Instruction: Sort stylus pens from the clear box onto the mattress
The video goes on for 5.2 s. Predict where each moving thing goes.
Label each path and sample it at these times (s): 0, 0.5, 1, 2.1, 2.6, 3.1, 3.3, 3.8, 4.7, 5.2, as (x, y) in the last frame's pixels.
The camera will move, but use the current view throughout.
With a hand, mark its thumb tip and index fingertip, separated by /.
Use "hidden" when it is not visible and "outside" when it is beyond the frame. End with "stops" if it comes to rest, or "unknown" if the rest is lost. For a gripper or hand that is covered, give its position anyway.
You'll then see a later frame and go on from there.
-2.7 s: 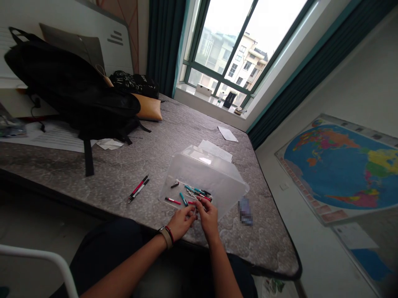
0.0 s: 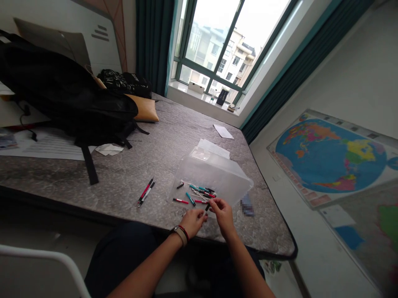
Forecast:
white stylus pen with black grip: (204, 214) (198, 201) (195, 195) (186, 193) (184, 193) (185, 196) (187, 198) (191, 200) (199, 214) (198, 213)
short black pen cap: (208, 205) (215, 204) hidden hidden hidden hidden hidden hidden (216, 200) (216, 200)
left hand: (208, 218)/(207, 221) (206, 203)/(204, 204) (201, 194)/(199, 197) (193, 194)/(193, 192) (191, 192)/(189, 190) (190, 199)/(191, 197) (193, 199)/(194, 200) (196, 203)/(199, 204) (204, 216)/(207, 214) (204, 215)/(206, 212)
right hand: (212, 201)/(211, 201) (216, 196)/(216, 196) (214, 200)/(212, 198) (203, 208)/(202, 207) (196, 189)/(196, 188) (196, 185)/(193, 184) (199, 181)/(197, 179) (201, 191)/(199, 190) (207, 208)/(209, 218) (207, 209)/(209, 218)

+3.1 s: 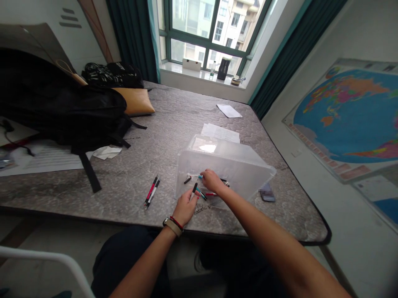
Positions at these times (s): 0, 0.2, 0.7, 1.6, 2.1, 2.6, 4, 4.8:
white stylus pen with black grip: (192, 195) (194, 197) (199, 200) (210, 213) (209, 212) (209, 213) (208, 205) (206, 205)
left hand: (198, 197)/(199, 195) (201, 197)/(203, 198) (205, 201)/(208, 202) (216, 215)/(219, 211) (216, 214)/(219, 209) (216, 215)/(217, 213) (206, 196)/(205, 195) (202, 193)/(197, 193)
right hand: (204, 178)/(201, 177) (206, 175)/(203, 172) (209, 188)/(206, 186) (219, 205)/(222, 215) (219, 207)/(223, 216) (218, 210)/(224, 221) (223, 200)/(224, 207) (227, 192)/(224, 191)

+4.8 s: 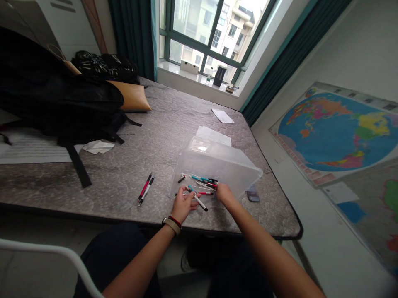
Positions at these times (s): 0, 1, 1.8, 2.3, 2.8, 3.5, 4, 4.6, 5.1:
white stylus pen with black grip: (199, 201) (204, 214) (202, 208) (198, 202) (203, 197) stops
left hand: (197, 191)/(191, 190) (205, 205)/(205, 200) (202, 199)/(201, 195) (198, 193)/(193, 192) (198, 187)/(192, 189) (198, 189)/(193, 191) (197, 188)/(192, 190) (199, 188)/(193, 191) (201, 189)/(195, 190)
right hand: (218, 191)/(215, 190) (203, 182)/(202, 181) (200, 186)/(200, 186) (206, 187)/(207, 189) (215, 189)/(214, 189) (219, 204)/(217, 204) (218, 204)/(215, 204) (217, 205)/(216, 204) (217, 203)/(214, 211)

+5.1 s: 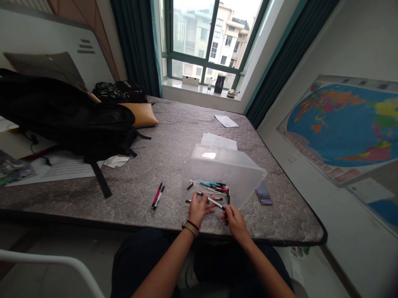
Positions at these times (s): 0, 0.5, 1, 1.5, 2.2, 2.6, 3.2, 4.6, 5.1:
white stylus pen with black grip: (213, 201) (213, 201) (213, 202) (214, 204) (213, 203) (210, 206) (210, 202) (150, 196) (153, 193)
left hand: (208, 193)/(203, 195) (208, 193)/(203, 192) (209, 193)/(204, 193) (209, 194)/(205, 193) (209, 193)/(205, 193) (208, 192)/(206, 193) (215, 204)/(213, 202) (151, 188)/(149, 190) (147, 210)/(159, 197)
right hand: (226, 206)/(223, 215) (225, 208)/(222, 216) (224, 211)/(224, 214) (225, 211)/(224, 217) (222, 214)/(221, 220) (217, 220)/(216, 224) (224, 206)/(223, 214) (220, 209)/(220, 215) (219, 209)/(220, 215)

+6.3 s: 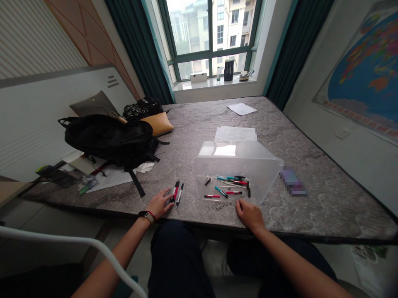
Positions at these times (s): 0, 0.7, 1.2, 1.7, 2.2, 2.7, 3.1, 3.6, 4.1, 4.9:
left hand: (174, 204)/(175, 195) (170, 205)/(178, 195) (174, 206)/(178, 191) (174, 203)/(179, 190) (175, 202)/(177, 187) (174, 200)/(177, 187) (177, 212)/(181, 199) (180, 202)/(184, 197) (179, 201)/(181, 196) (178, 204)/(177, 185)

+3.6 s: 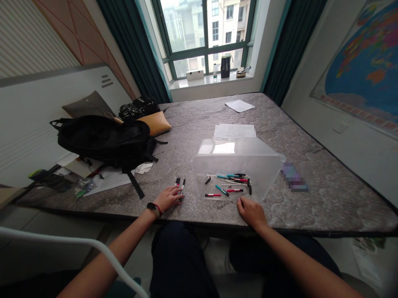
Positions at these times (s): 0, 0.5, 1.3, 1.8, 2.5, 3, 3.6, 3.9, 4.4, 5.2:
left hand: (180, 202)/(184, 197) (179, 201)/(181, 196) (178, 205)/(177, 185) (178, 195)/(174, 180) (246, 204)/(248, 202) (252, 221)/(252, 209) (276, 244)/(263, 202) (278, 281)/(270, 217) (251, 218)/(249, 194) (247, 210)/(251, 212)
right hand: (239, 201)/(242, 206) (239, 200)/(242, 206) (240, 200)/(242, 206) (240, 200)/(241, 205) (243, 204)/(241, 204) (240, 200)/(241, 206) (242, 178)/(235, 184) (232, 191)/(226, 202) (231, 181)/(231, 182) (235, 178)/(234, 177)

